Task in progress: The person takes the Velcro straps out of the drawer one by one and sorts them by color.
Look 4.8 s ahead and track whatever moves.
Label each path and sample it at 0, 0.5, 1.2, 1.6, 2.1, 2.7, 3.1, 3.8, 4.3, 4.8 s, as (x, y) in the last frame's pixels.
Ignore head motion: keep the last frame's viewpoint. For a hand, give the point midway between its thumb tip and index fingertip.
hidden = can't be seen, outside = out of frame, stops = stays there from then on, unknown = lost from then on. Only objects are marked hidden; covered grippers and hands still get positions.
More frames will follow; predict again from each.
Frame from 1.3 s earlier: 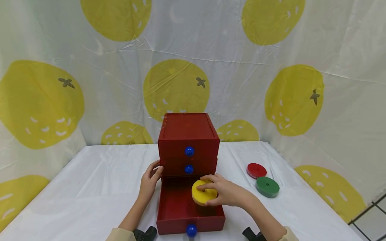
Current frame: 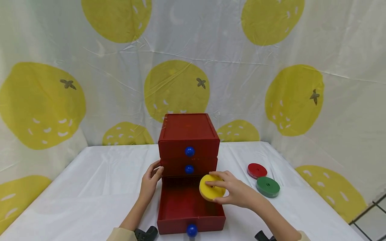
yellow Velcro strap roll: (212, 187) (220, 189) (229, 189) (234, 188) (239, 190) (246, 190) (252, 192) (266, 193) (276, 196) (279, 200)
right hand: (213, 194) (221, 195) (229, 195) (235, 195) (240, 196) (247, 196) (252, 197) (266, 198) (275, 199) (279, 204)

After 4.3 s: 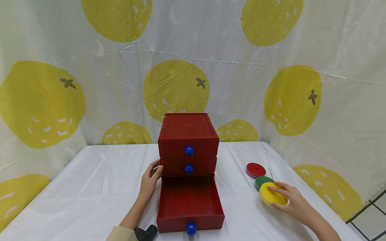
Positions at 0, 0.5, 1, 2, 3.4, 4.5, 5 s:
yellow Velcro strap roll: (274, 195) (277, 199) (278, 202) (278, 206) stops
right hand: (273, 198) (278, 203) (279, 204) (279, 210) (278, 206) (278, 204) (277, 198)

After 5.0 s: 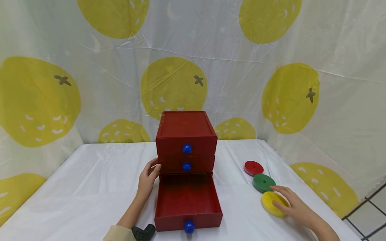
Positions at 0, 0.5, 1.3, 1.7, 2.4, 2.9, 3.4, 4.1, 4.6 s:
right hand: (275, 196) (273, 193) (263, 184) (254, 182) (244, 180) (233, 181) (224, 181) (209, 189) (194, 204)

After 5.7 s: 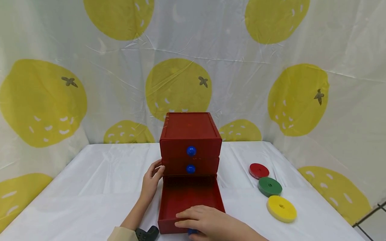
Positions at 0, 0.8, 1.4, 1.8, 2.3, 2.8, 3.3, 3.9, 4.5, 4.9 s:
red drawer with blue knob: (192, 210) (192, 211) (192, 210) (192, 209) (193, 204) (193, 204) (192, 197) (190, 190) (190, 185) (190, 183)
right hand: (186, 235) outside outside (187, 240) (189, 234) (189, 237) (193, 224) (193, 210) (192, 201) (192, 197)

